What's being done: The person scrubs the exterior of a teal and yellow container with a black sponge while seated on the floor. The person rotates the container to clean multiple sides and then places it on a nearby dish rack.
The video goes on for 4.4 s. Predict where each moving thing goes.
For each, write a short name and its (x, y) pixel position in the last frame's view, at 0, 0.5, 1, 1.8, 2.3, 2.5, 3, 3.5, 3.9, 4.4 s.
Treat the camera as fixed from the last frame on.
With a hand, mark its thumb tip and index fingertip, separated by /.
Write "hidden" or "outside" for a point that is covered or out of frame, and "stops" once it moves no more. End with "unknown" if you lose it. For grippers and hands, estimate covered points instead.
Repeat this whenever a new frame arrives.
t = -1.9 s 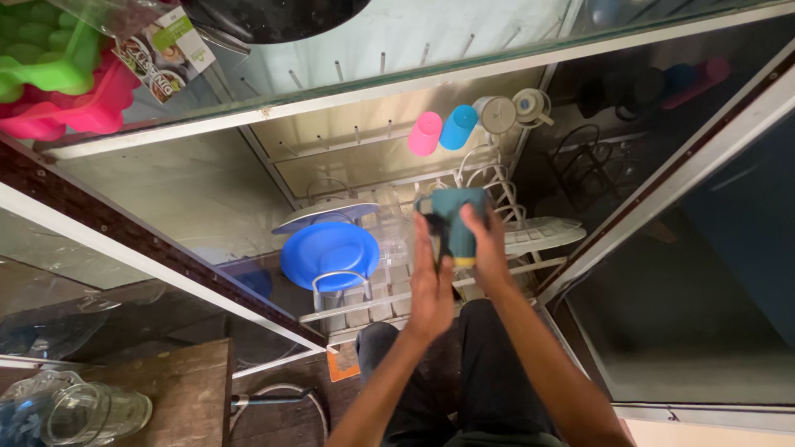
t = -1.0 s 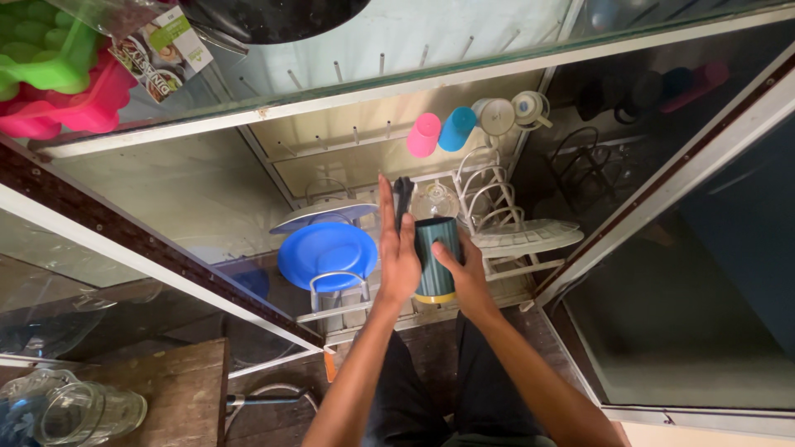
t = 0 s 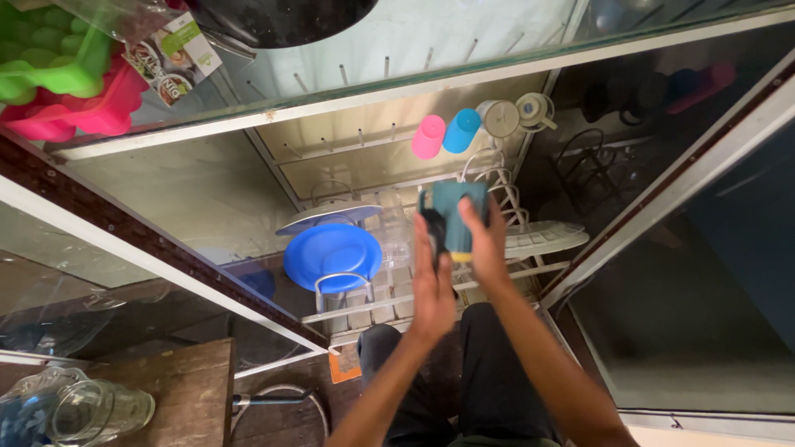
teal mug with yellow base: (460, 217) (445, 248) (450, 236) (450, 239) (463, 215) (452, 242) (453, 243) (458, 215) (445, 247) (443, 249)
black and yellow sponge cloth: (436, 237) (411, 211) (422, 225) (418, 216) (442, 241) (422, 214) (431, 215) (448, 246) (409, 206) (406, 209)
left hand: (443, 252)/(416, 216) (417, 219)/(392, 183) (430, 240)/(403, 205) (426, 229)/(399, 192) (453, 258)/(425, 224) (432, 227)/(403, 190) (440, 228)/(418, 185) (460, 258)/(425, 218) (417, 213)/(387, 178) (413, 219)/(385, 183)
right hand: (466, 203)/(466, 192) (441, 235)/(445, 213) (449, 221)/(444, 215) (448, 225)/(446, 213) (472, 200)/(468, 191) (451, 228)/(447, 215) (459, 225)/(447, 217) (479, 210)/(463, 205) (452, 238)/(446, 216) (448, 247)/(443, 219)

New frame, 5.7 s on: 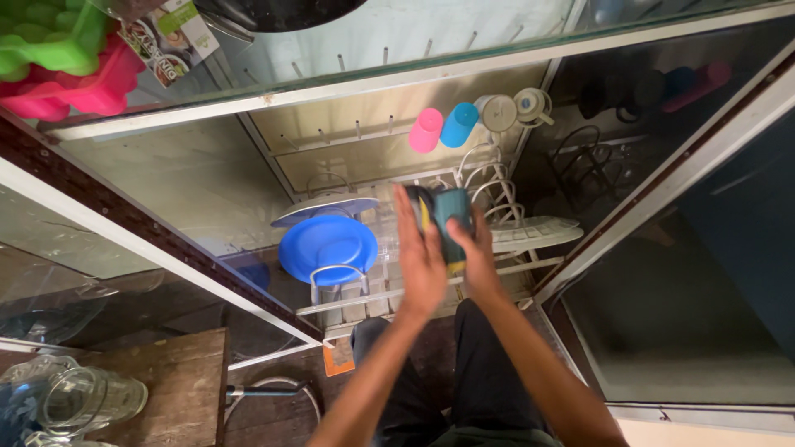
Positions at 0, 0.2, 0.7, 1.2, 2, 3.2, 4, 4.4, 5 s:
teal mug with yellow base: (451, 227) (441, 247) (450, 227) (458, 209) (455, 206) (449, 218) (450, 201) (437, 237) (444, 211)
black and yellow sponge cloth: (424, 215) (411, 192) (423, 215) (440, 236) (435, 236) (425, 214) (439, 228) (402, 190) (429, 219)
left hand: (428, 223)/(398, 189) (413, 202)/(393, 167) (428, 223)/(399, 187) (450, 246)/(420, 211) (446, 246)/(414, 211) (434, 227)/(401, 194) (453, 246)/(418, 210) (406, 196)/(380, 165) (441, 226)/(406, 189)
right hand: (453, 224)/(459, 198) (445, 242)/(447, 217) (457, 232)/(452, 214) (481, 206)/(463, 195) (465, 206)/(465, 189) (449, 218)/(455, 201) (461, 208)/(469, 186) (440, 238)/(448, 215) (457, 217)/(453, 201)

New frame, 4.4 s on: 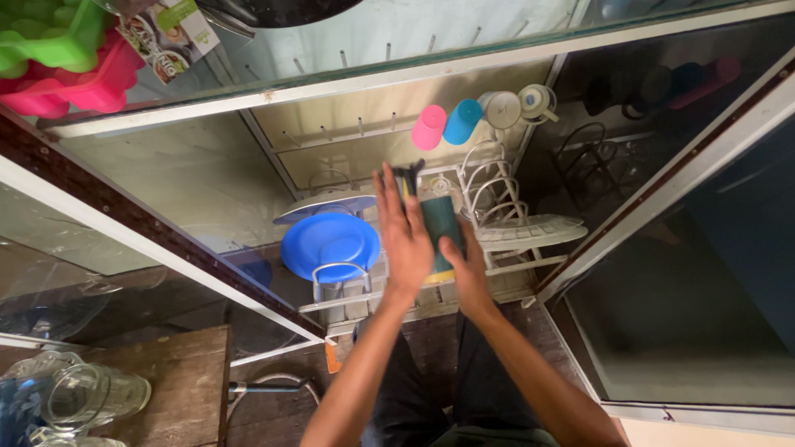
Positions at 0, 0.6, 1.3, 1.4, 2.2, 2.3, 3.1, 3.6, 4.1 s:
teal mug with yellow base: (440, 238) (448, 212) (450, 211) (450, 210) (449, 226) (441, 238) (435, 237) (442, 212) (445, 223)
black and yellow sponge cloth: (406, 191) (433, 220) (440, 233) (435, 228) (420, 219) (403, 201) (393, 192) (425, 229) (414, 216)
left hand: (410, 197)/(383, 166) (444, 227)/(410, 190) (452, 243)/(419, 206) (446, 236)/(413, 200) (432, 226)/(393, 192) (413, 206)/(378, 172) (402, 197)/(368, 170) (436, 237)/(399, 205) (426, 223)/(390, 193)
right hand: (443, 240)/(451, 216) (461, 218)/(456, 203) (478, 210)/(460, 195) (475, 213)/(462, 195) (462, 220)/(461, 198) (451, 230)/(454, 204) (445, 235)/(458, 204) (466, 214)/(465, 196) (451, 223)/(445, 206)

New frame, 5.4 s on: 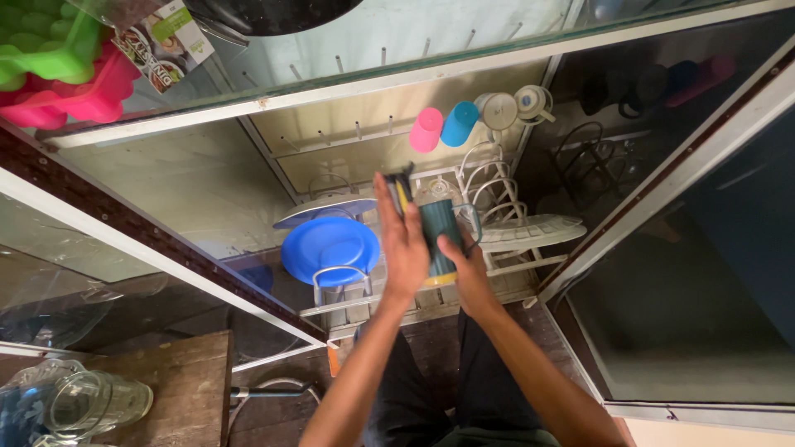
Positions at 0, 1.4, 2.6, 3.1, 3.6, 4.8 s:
teal mug with yellow base: (439, 241) (441, 241) (451, 220) (444, 207) (451, 221) (454, 228)
black and yellow sponge cloth: (401, 197) (405, 193) (431, 217) (445, 235) (430, 212) (426, 202)
left hand: (409, 204)/(376, 174) (413, 200)/(379, 167) (476, 234)/(410, 186) (496, 267)/(431, 210) (476, 232)/(410, 180) (453, 213)/(395, 175)
right hand: (442, 240)/(441, 218) (443, 238)/(444, 218) (463, 229)/(439, 208) (474, 203)/(447, 201) (459, 222)/(455, 202) (473, 220)/(456, 206)

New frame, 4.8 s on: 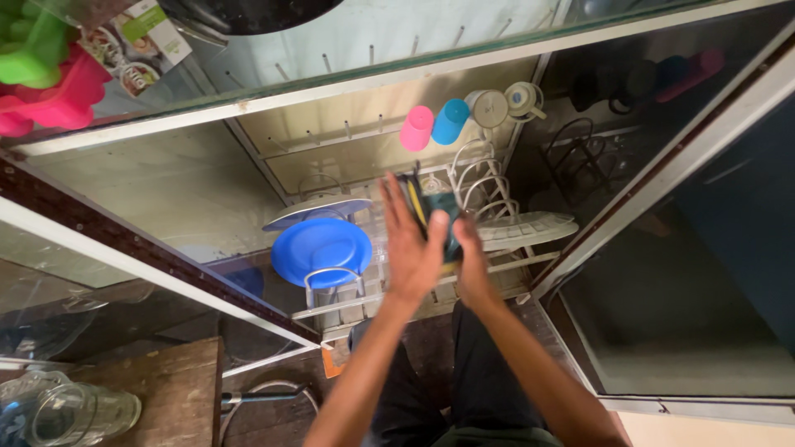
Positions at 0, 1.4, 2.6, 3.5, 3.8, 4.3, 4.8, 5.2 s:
teal mug with yellow base: (445, 228) (452, 230) (450, 257) (444, 259) (438, 258) (448, 263) (435, 258) (446, 259)
black and yellow sponge cloth: (415, 204) (429, 232) (430, 231) (424, 239) (434, 238) (431, 237) (434, 237) (423, 238)
left hand: (442, 214)/(384, 176) (464, 252)/(399, 202) (419, 220)/(427, 196) (428, 212)/(422, 221) (430, 206)/(424, 230) (430, 205)/(416, 234) (430, 207)/(423, 233) (424, 200)/(418, 234)
right hand: (463, 221)/(446, 207) (450, 233)/(449, 212) (458, 244)/(437, 228) (448, 256)/(442, 227) (420, 273)/(436, 217) (465, 250)/(428, 245) (421, 269)/(434, 223) (460, 248)/(426, 242)

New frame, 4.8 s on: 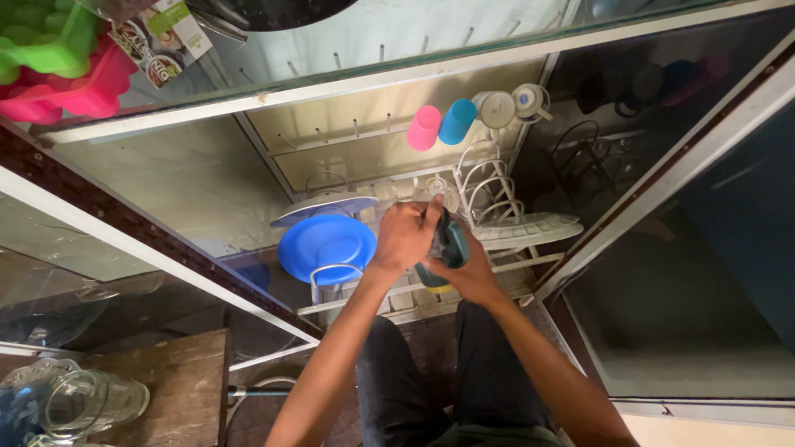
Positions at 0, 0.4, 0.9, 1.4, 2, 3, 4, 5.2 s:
right hand: (427, 264)/(440, 218) (466, 243)/(432, 237) (443, 256)/(452, 213) (427, 265)/(439, 217) (449, 251)/(442, 222) (424, 265)/(434, 220) (458, 245)/(430, 232) (424, 266)/(432, 218)

